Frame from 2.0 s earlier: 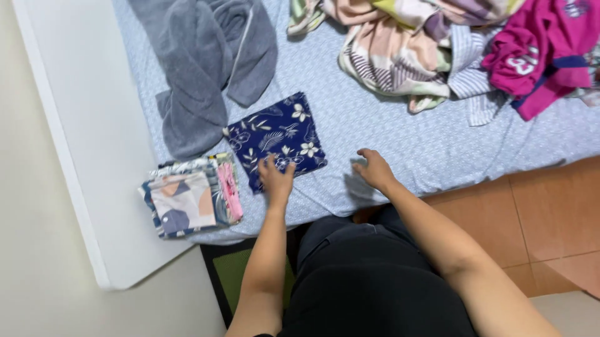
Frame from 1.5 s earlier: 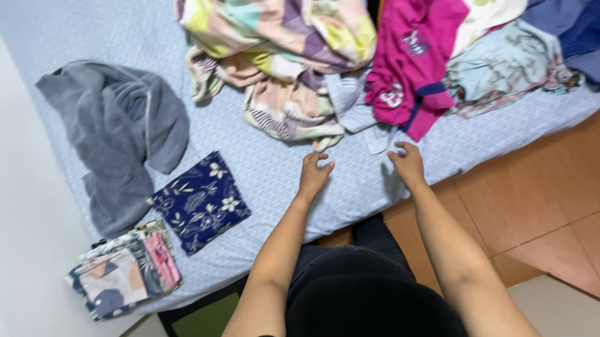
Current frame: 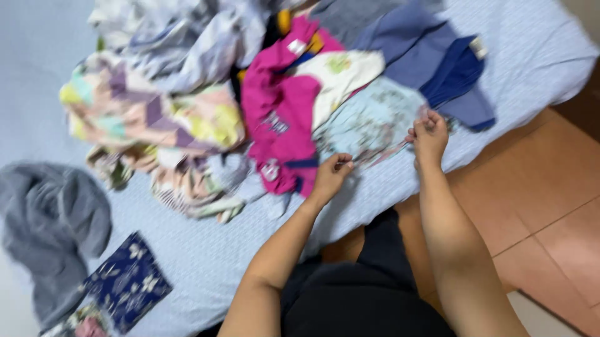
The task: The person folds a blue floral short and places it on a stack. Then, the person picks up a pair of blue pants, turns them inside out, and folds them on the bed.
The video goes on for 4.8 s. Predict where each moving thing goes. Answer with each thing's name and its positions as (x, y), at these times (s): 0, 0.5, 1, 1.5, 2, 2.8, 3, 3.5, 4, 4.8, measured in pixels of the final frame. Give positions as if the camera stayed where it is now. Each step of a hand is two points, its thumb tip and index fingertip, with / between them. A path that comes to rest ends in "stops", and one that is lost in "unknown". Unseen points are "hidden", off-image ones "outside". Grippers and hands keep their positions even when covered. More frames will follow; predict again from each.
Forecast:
blue pants: (436, 66) (413, 66) (553, 88) (461, 177) (447, 229) (436, 225) (441, 228) (447, 238) (535, 266) (522, 269)
left hand: (353, 164)/(352, 159) (440, 119)/(428, 107) (439, 90)/(439, 83) (431, 163)/(427, 161) (442, 228)/(444, 199) (438, 222)/(435, 209) (444, 225)/(445, 211) (455, 247)/(451, 219) (543, 281)/(546, 272) (554, 286)/(554, 262)
right hand: (417, 121)/(428, 113) (451, 78)/(444, 76) outside (512, 185)/(537, 157) (497, 216)/(496, 204) (472, 224)/(468, 205) (455, 237)/(462, 211) (484, 246)/(476, 229) (575, 299)/(572, 279) (558, 251)/(556, 240)

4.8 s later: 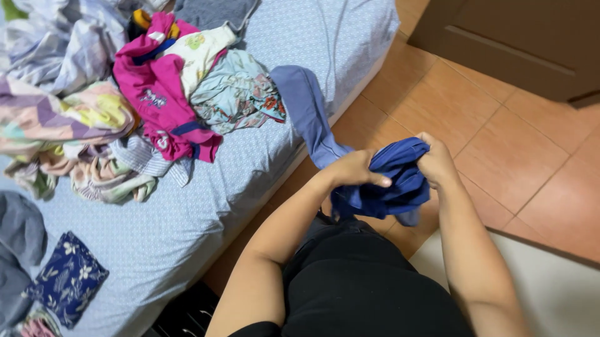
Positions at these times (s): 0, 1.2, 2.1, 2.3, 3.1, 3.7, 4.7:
blue pants: (384, 178) (257, 211) (195, 251) (186, 238) (154, 204) (156, 194) (169, 190)
left hand: (389, 175)/(393, 159) (232, 231)/(228, 211) (164, 300)/(167, 271) (182, 267)/(181, 254) (147, 224)/(141, 210) (143, 209)/(140, 196) (129, 197)/(138, 183)
right hand: (408, 154)/(405, 145) (254, 170)/(239, 164) (183, 212)/(177, 206) (172, 224)/(159, 214) (115, 184)/(107, 177) (128, 175)/(120, 168) (166, 178)/(160, 170)

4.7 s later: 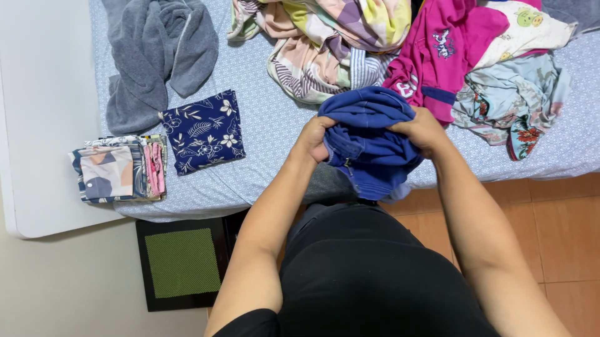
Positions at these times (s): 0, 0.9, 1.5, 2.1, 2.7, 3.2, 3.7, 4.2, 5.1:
blue pants: (369, 139) (369, 129) (370, 136) (346, 104) (346, 104) (373, 107) (411, 139) (396, 145) (434, 100)
left hand: (345, 120)/(357, 112) (343, 102)/(361, 90) (342, 130)/(355, 105) (306, 114)/(305, 128) (366, 147)/(372, 132) (374, 127)/(374, 122) (395, 110)/(400, 103) (394, 115)/(384, 123) (368, 63)/(364, 80)
right hand: (389, 132)/(383, 116) (387, 133)/(375, 102) (409, 119)/(380, 91) (389, 121)/(404, 121) (386, 134)/(359, 157) (408, 120)/(389, 116) (408, 144)/(420, 124) (417, 145)/(464, 146) (486, 131)/(475, 125)

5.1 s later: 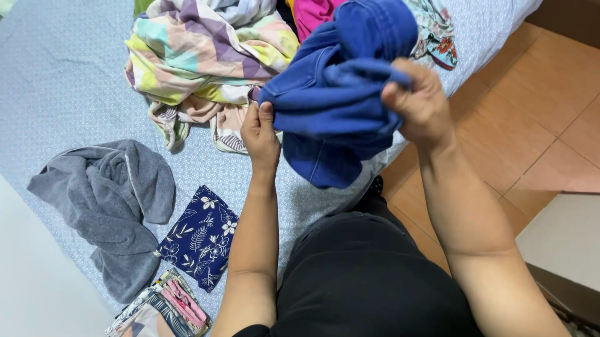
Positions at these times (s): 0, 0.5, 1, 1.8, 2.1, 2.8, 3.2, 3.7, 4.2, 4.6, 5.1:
blue pants: (336, 94) (339, 140) (345, 130) (339, 139) (349, 147) (336, 143) (341, 144) (347, 149) (348, 150) (354, 146) (369, 141)
left hand: (268, 104)/(277, 117) (338, 154)/(327, 135) (330, 130)/(330, 129) (309, 116)/(316, 120) (324, 125)/(310, 118) (286, 110)/(300, 117) (307, 115)/(310, 119) (345, 143)/(330, 142) (316, 133)/(313, 137) (315, 121)/(310, 120) (338, 146)/(327, 150)
right hand: (385, 92)/(376, 93) (343, 140)/(338, 129) (361, 138)/(364, 119) (357, 123)/(348, 114) (364, 105)/(352, 106) (358, 111)/(373, 101) (357, 111)/(348, 114) (376, 98)/(361, 101) (379, 109)/(387, 96) (372, 95)/(369, 103) (418, 68)/(405, 78)

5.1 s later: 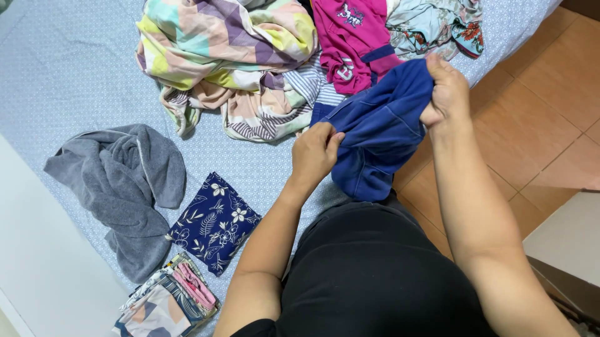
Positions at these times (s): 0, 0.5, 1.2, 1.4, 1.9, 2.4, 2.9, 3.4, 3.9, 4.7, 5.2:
blue pants: (375, 129) (370, 141) (357, 138) (342, 141) (353, 140) (369, 139) (358, 137) (360, 141) (358, 145) (359, 141) (366, 139)
left hand: (342, 133)/(331, 137) (354, 122)/(357, 113) (324, 102)/(322, 104) (295, 98)/(293, 101) (335, 121)/(329, 116) (361, 122)/(357, 109) (330, 94)/(331, 93) (341, 113)/(335, 111) (355, 112)/(354, 105) (342, 106)/(342, 104) (345, 111)/(340, 105)
right hand: (430, 51)/(416, 62) (393, 77)/(387, 86) (400, 100)/(403, 99) (452, 76)/(448, 82) (384, 98)/(381, 93) (386, 83)/(380, 95) (374, 95)/(388, 86) (377, 104)/(381, 106) (367, 120)/(380, 109) (394, 114)/(392, 101) (404, 94)/(401, 92)

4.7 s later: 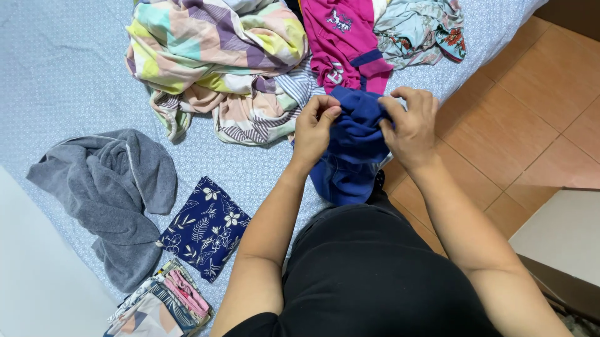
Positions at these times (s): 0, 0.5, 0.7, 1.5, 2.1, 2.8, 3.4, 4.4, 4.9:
left hand: (336, 108)/(336, 107) (338, 113)/(334, 107) (355, 125)/(354, 104) (338, 120)/(336, 110) (335, 102)/(330, 98) (340, 118)/(342, 114) (324, 105)/(347, 100) (315, 115)/(326, 121) (313, 119)/(336, 121)
right hand: (386, 116)/(384, 103) (396, 96)/(393, 94) (389, 102)/(382, 102) (390, 106)/(383, 103) (367, 114)/(370, 92) (377, 93)/(385, 96) (378, 101)/(380, 106) (386, 103)/(387, 104) (355, 130)/(360, 129)

